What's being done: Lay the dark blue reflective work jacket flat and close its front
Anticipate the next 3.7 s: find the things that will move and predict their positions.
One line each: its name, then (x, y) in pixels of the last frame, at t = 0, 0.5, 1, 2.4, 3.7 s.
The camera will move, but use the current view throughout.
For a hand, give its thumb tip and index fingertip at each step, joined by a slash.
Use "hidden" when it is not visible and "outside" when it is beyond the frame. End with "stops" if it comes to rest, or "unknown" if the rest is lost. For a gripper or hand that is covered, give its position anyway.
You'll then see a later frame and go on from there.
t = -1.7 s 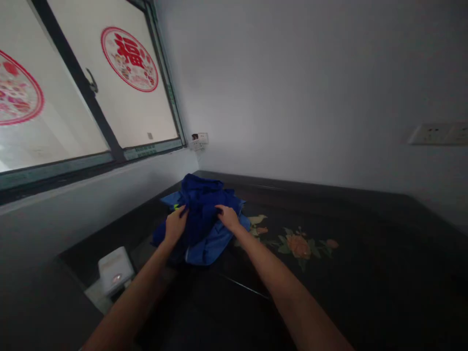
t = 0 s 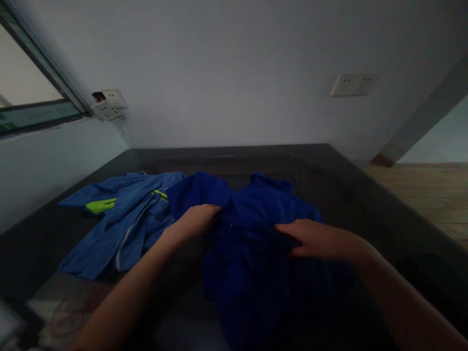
dark blue reflective work jacket: (256, 244) (274, 221) (270, 222) (271, 224) (272, 216)
left hand: (214, 217)/(222, 214) (177, 177)/(183, 172) (184, 178)/(189, 174) (235, 239)/(246, 207) (180, 182)/(182, 174)
right hand: (290, 255)/(273, 236) (345, 172)/(337, 168) (319, 178)/(310, 175) (260, 252)/(262, 242) (389, 169)/(381, 158)

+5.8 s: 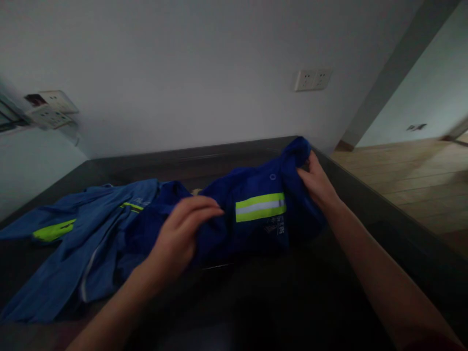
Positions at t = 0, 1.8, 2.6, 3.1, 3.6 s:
dark blue reflective work jacket: (238, 214) (216, 233) (227, 233) (225, 237) (235, 246)
left hand: (201, 224)/(224, 214) (166, 183)/(165, 178) (228, 273)/(216, 261) (221, 241)/(223, 239) (179, 216)/(187, 212)
right hand: (292, 166)/(296, 146) (269, 204)/(262, 200) (268, 192)/(262, 176) (263, 206)/(254, 189) (278, 179)/(269, 180)

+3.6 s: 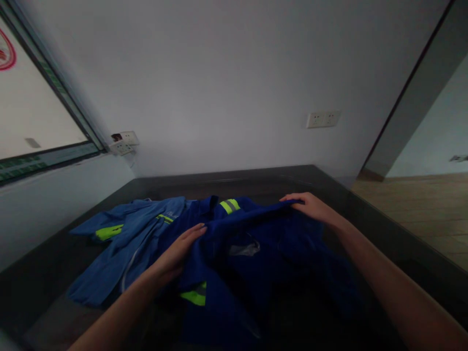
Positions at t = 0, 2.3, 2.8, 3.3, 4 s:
dark blue reflective work jacket: (249, 261) hidden (220, 210) (228, 224) (231, 230)

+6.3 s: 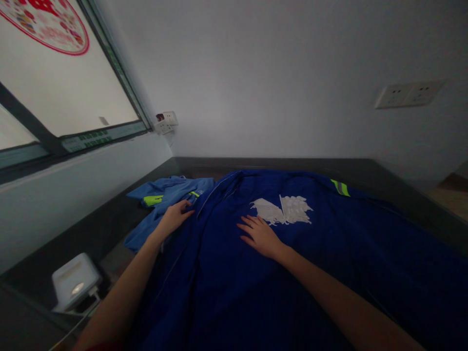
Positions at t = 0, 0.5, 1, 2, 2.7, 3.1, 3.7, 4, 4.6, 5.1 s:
dark blue reflective work jacket: (269, 261) (265, 261) (278, 261) (278, 273) (287, 278) (284, 279) (287, 283) (286, 279) (274, 269) (274, 267)
left hand: (193, 209)/(191, 206) (186, 195)/(185, 197) (267, 250)/(267, 225) (208, 266)/(201, 257) outside outside outside outside (176, 260)/(169, 266) (139, 221)/(140, 216)
right hand: (241, 238)/(237, 225) (241, 238)/(237, 225) (260, 210)/(253, 203) (273, 224)/(267, 214) (278, 209)/(272, 205) (272, 228)/(268, 214) (276, 216)/(268, 204) (282, 220)/(276, 212) (255, 221)/(253, 206) (256, 226)/(254, 214)

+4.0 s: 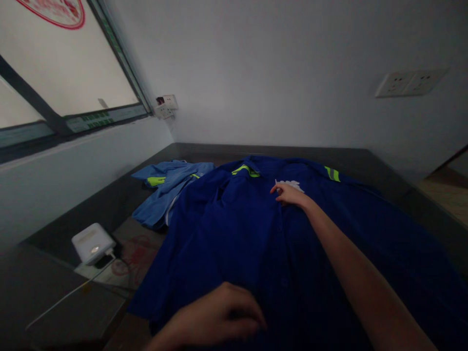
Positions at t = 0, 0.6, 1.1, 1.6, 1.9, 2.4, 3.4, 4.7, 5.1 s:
dark blue reflective work jacket: (274, 244) (265, 240) (265, 238) (266, 232) (268, 229) (269, 232) (272, 250) (267, 252) (268, 237)
left hand: (258, 327)/(267, 332) (180, 229)/(174, 235) (147, 194)/(147, 191) (130, 132)/(128, 131) (173, 158)/(176, 152) (207, 184)/(208, 176) (203, 213)/(206, 211) (147, 290)/(155, 291) (239, 198)/(241, 197)
right hand: (276, 200)/(271, 194) (251, 199)/(250, 187) (252, 205)/(251, 195) (251, 204)/(250, 194) unknown

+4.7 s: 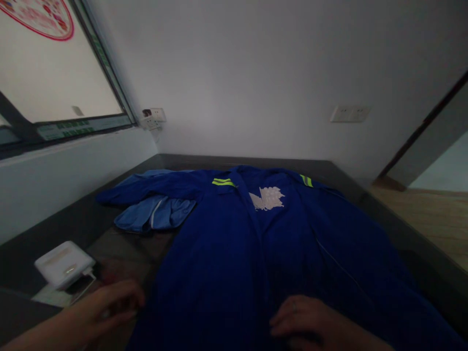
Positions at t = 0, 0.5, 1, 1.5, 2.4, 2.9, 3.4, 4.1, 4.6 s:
dark blue reflective work jacket: (260, 249) (259, 236) (260, 216) (264, 223) (262, 224) (257, 222) (257, 221) (262, 229) (260, 233)
left hand: (141, 302)/(148, 304) (231, 203)/(233, 203) (241, 173)/(240, 175) (261, 178)/(261, 179) (227, 174)/(224, 172) (218, 171)/(217, 169) (253, 186)/(253, 183) (257, 191)/(257, 185) (257, 190)/(256, 185)
right hand: (288, 341)/(266, 337) (252, 236)/(245, 235) (251, 217)/(244, 208) (262, 214)/(253, 200) (255, 211)/(252, 203) (248, 208)/(245, 201) (247, 208)/(244, 200) (313, 213)/(304, 211) (366, 216)/(361, 212)

